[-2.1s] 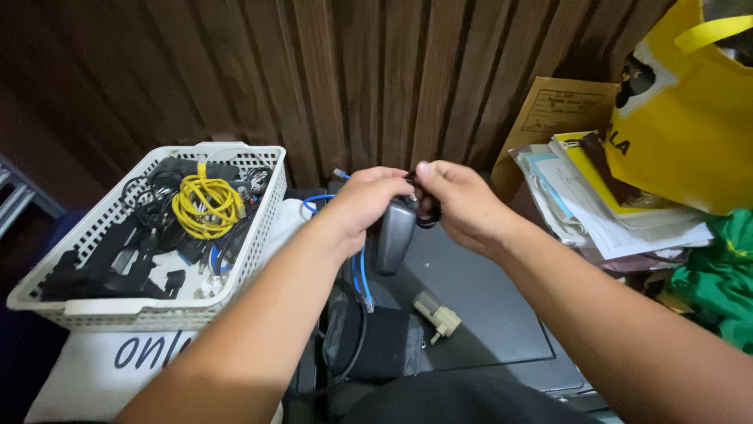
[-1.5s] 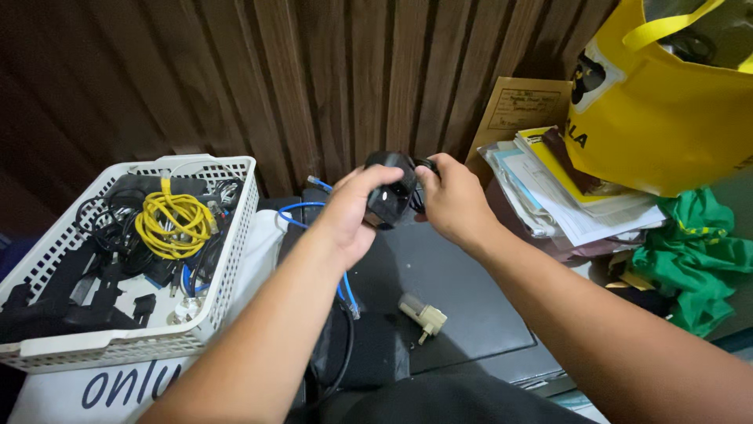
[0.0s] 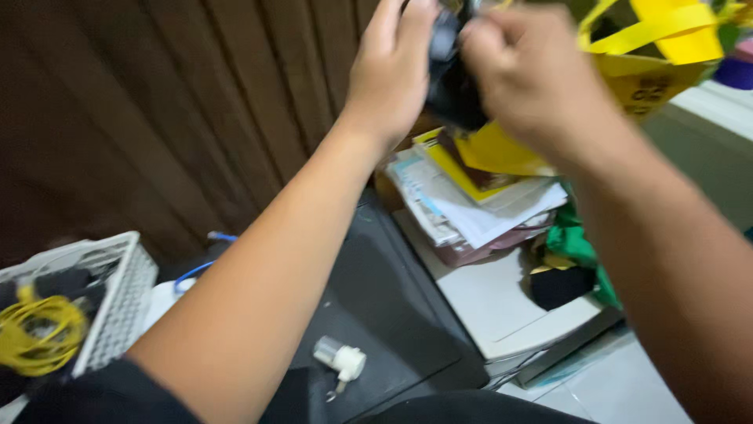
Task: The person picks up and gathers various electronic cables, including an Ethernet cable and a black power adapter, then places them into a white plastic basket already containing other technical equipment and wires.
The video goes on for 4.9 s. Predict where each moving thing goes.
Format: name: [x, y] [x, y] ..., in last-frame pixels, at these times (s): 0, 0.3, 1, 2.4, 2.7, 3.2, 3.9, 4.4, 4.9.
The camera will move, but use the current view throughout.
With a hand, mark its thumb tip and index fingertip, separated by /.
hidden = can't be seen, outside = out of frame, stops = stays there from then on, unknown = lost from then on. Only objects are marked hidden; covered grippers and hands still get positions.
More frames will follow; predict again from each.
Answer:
black power adapter with cord: [453, 73] [568, 8] [522, 38] hidden hidden hidden hidden hidden hidden
bundled blue Ethernet cables: [202, 261] [202, 261] [202, 261] [234, 274] [262, 234] [318, 227] [302, 271] stops
black rectangular device with thick cord: [288, 395] [288, 395] [288, 395] [288, 395] [288, 395] [292, 401] [282, 356] [296, 247] [229, 199]
left hand: [424, 7]/[435, 22] outside outside [266, 310]/[261, 305] [278, 310]/[278, 298] [284, 351]/[275, 349] [42, 210]/[45, 190] [255, 246]/[263, 238] [220, 221]/[223, 189]
right hand: [476, 36]/[480, 61] outside/[578, 16] [512, 21]/[526, 17] [273, 276]/[295, 285] [291, 243]/[289, 250] [347, 230]/[343, 232] [314, 361]/[304, 306] [303, 253]/[299, 223] [272, 249]/[269, 240]

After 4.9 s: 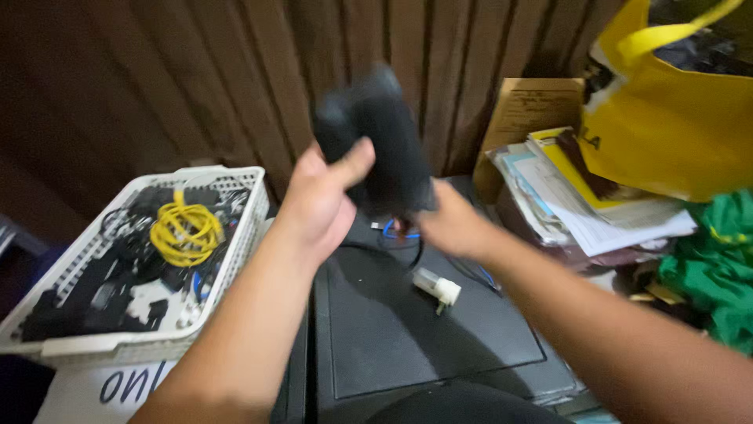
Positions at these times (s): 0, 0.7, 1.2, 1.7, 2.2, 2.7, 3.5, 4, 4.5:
black rectangular device with thick cord: [379, 144] [387, 195] [317, 151] [369, 248] [301, 258] [164, 201] [161, 233] [139, 290] [152, 292]
black plastic phone holder clamp: [115, 309] [115, 309] [115, 309] [115, 309] [115, 309] [115, 309] [38, 282] outside [51, 291]
left hand: [377, 158]/[379, 132] [378, 217]/[387, 188] [321, 143]/[310, 136] [360, 224]/[360, 204] [253, 251]/[255, 230] [88, 247]/[90, 178] outside/[25, 272] outside [15, 297]/[49, 269]
right hand: [389, 203]/[384, 197] [418, 102]/[420, 94] [366, 232]/[358, 216] [365, 242]/[356, 205] [293, 238]/[281, 217] [187, 173]/[200, 164] [166, 210]/[181, 192] [147, 288]/[162, 275] [178, 293]/[181, 272]

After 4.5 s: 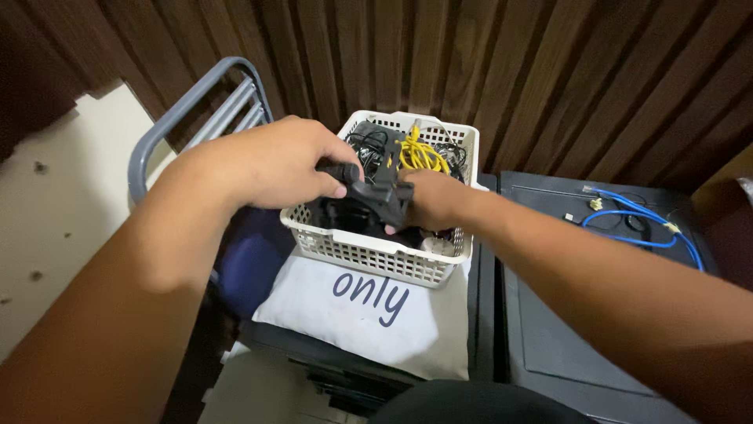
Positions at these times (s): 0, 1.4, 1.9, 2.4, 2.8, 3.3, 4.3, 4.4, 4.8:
bundled blue Ethernet cables: [664, 227] [664, 227] [664, 227] [664, 227] [664, 227] [664, 227] [664, 227] [632, 195] [651, 192]
black plastic phone holder clamp: [371, 200] [383, 211] [381, 208] [368, 211] [382, 209] [377, 211] [406, 215] stops
left hand: [346, 197]/[362, 180] [377, 212]/[377, 170] [379, 187]/[374, 182] [349, 199]/[355, 204] [365, 205]/[369, 199] [363, 200]/[370, 193] [447, 161]/[439, 153] [519, 163]/[509, 157] [551, 225]/[547, 219]
right hand: [395, 232]/[396, 213] [396, 198]/[393, 199] [393, 195]/[392, 199] [420, 169]/[418, 174] [416, 209]/[408, 201] [405, 217]/[407, 210] [554, 181]/[567, 158] [592, 231]/[602, 205] [644, 189]/[634, 195]

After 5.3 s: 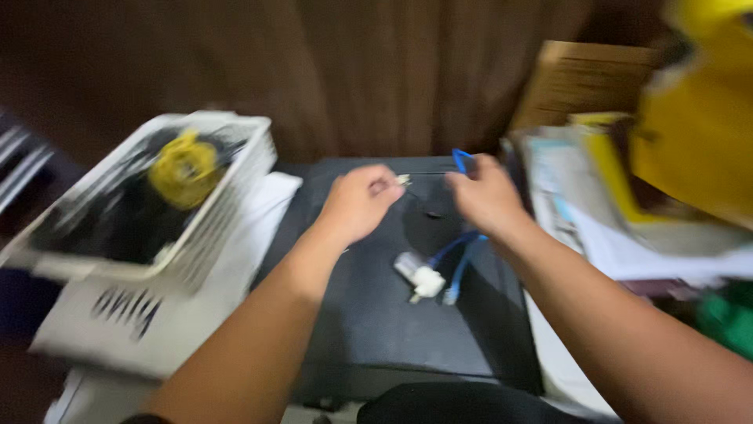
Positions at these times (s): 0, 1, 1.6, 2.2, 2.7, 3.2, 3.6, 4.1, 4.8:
bundled blue Ethernet cables: [471, 212] [504, 277] stops
round black charger puck with thin USB cable: [431, 212] [341, 199] [316, 166] [288, 145] [317, 150] [347, 156] [314, 143] [343, 146] [384, 152]
left hand: [401, 191]/[393, 187] [344, 202]/[336, 192] [314, 176]/[319, 157] [280, 136]/[280, 125] [369, 161]/[368, 145] [341, 147]/[349, 119] [316, 143]/[321, 141] [327, 170]/[330, 158] [382, 146]/[378, 138]
right hand: [454, 173]/[464, 170] [349, 165]/[325, 184] [353, 208]/[352, 180] [416, 201]/[410, 212] [421, 71]/[413, 87] [340, 169]/[345, 183] [333, 189]/[337, 202] [334, 149]/[332, 144] [392, 147]/[395, 165]

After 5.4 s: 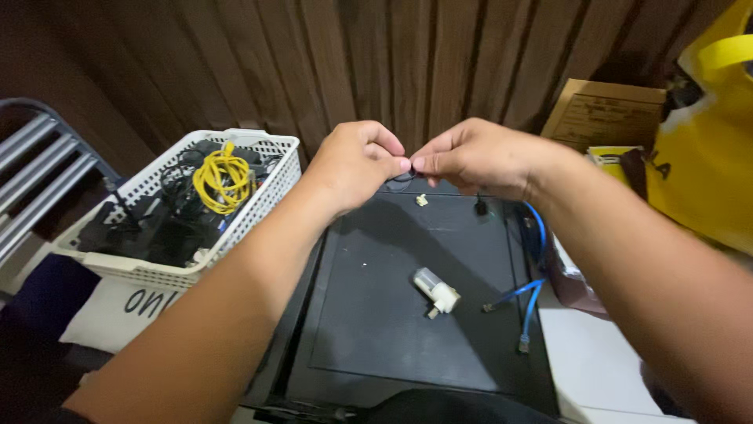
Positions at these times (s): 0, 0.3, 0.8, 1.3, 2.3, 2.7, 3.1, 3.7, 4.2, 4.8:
round black charger puck with thin USB cable: [405, 172] [380, 153] [353, 173] [349, 159] [377, 188] [349, 175] [233, 191] [209, 249] hidden hidden
left hand: [407, 165]/[404, 158] [372, 146]/[371, 135] [343, 163]/[354, 153] [344, 165]/[339, 147] [366, 173]/[365, 162] [344, 166]/[351, 160] [158, 148]/[168, 142] [110, 215]/[125, 207] [159, 185]/[174, 181] [472, 274]/[482, 248]
right hand: [418, 167]/[413, 175] [389, 160]/[391, 176] [371, 189]/[375, 190] [357, 162]/[355, 174] [393, 202]/[395, 196] [349, 177]/[344, 178] [238, 185]/[234, 178] [215, 258]/[215, 256] [283, 151]/[276, 145] [475, 300]/[487, 291]

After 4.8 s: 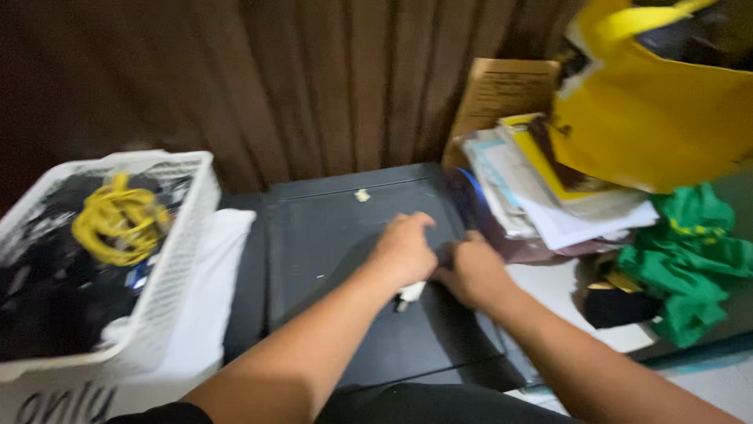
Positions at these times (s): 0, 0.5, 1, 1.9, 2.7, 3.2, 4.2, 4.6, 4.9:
bundled blue Ethernet cables: [471, 188] [445, 208] [357, 179] [273, 223] [348, 177] [377, 149] [268, 174] [270, 174] [300, 175]
left hand: [425, 252]/[429, 225] [447, 202]/[446, 202] [335, 170]/[350, 177] [283, 180]/[292, 203] [322, 136]/[313, 156] [364, 152]/[362, 124] [261, 177]/[268, 183] [271, 181]/[269, 164] [309, 188]/[300, 168]
right hand: [433, 276]/[441, 264] [447, 303]/[450, 292] [375, 172]/[361, 162] [282, 234]/[285, 226] [361, 163]/[337, 157] [401, 164]/[375, 153] [299, 188]/[287, 172] [304, 157]/[287, 162] [326, 156]/[305, 164]

